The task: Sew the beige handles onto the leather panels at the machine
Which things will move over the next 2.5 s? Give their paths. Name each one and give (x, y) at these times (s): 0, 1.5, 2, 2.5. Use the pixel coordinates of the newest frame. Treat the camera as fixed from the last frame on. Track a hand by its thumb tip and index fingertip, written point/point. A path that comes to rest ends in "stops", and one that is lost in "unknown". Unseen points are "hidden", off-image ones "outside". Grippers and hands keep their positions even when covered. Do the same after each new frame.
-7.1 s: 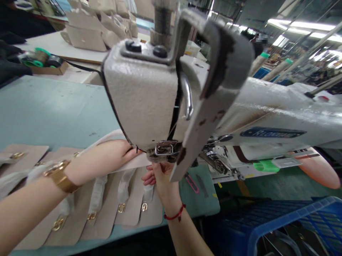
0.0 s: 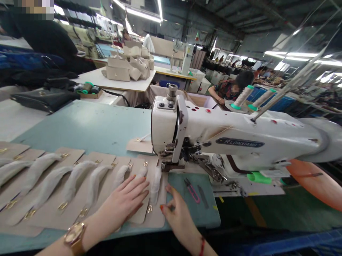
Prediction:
beige leather panel with wrapped handle: (154, 193) (130, 185) (139, 159) (143, 157)
left hand: (140, 196)/(150, 191) (128, 188)/(127, 182) (142, 163)/(142, 156) (149, 152)/(150, 148)
right hand: (165, 204)/(167, 186) (164, 205)/(153, 216) (159, 173)/(152, 184) (162, 166)/(156, 177)

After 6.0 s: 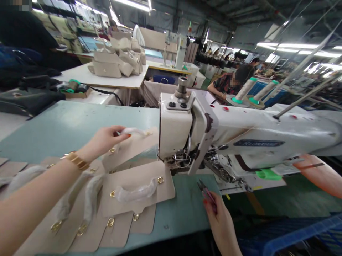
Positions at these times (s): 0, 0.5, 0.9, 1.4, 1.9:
beige leather panel with wrapped handle: (138, 189) (138, 189) (138, 189) (137, 189) (118, 186)
pink thread snips: (207, 196) (156, 169) (193, 194) (197, 194) (197, 194)
right hand: (208, 200)/(206, 195) (158, 176)/(162, 176) (190, 195)/(187, 192) (178, 183)/(169, 183) (167, 181)/(167, 195)

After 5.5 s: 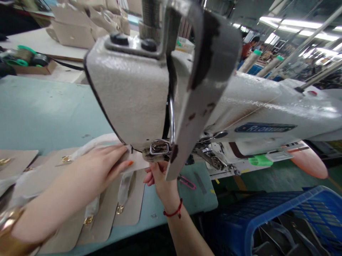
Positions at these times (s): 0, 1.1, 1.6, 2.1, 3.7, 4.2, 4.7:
beige leather panel with wrapped handle: (99, 162) hidden (106, 166) (107, 178) (143, 210) (146, 208) (143, 218)
right hand: (151, 158)/(146, 172) (160, 186)/(153, 200) (159, 190)/(153, 207) (159, 192)/(155, 209) (149, 168)/(154, 181) (155, 185)/(157, 197) (154, 191)/(154, 205)

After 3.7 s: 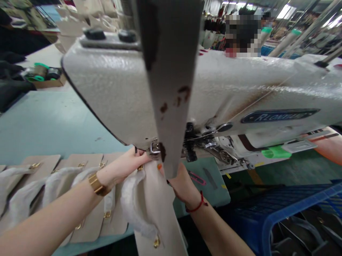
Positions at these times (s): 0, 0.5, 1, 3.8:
beige leather panel with wrapped handle: (154, 206) (156, 204) (154, 213) (143, 179)
right hand: (156, 166)/(162, 178) (164, 182)/(166, 193) (163, 188)/(164, 201) (162, 158)/(166, 171)

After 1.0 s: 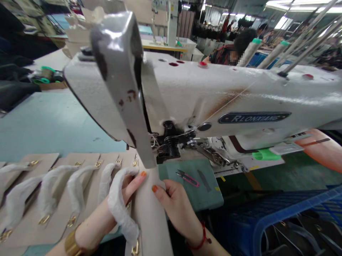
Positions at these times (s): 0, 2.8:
beige leather panel with wrapped handle: (144, 210) (135, 177)
left hand: (146, 169)/(149, 173) (148, 156)/(150, 153)
right hand: (154, 185)/(155, 199) (155, 157)/(159, 170)

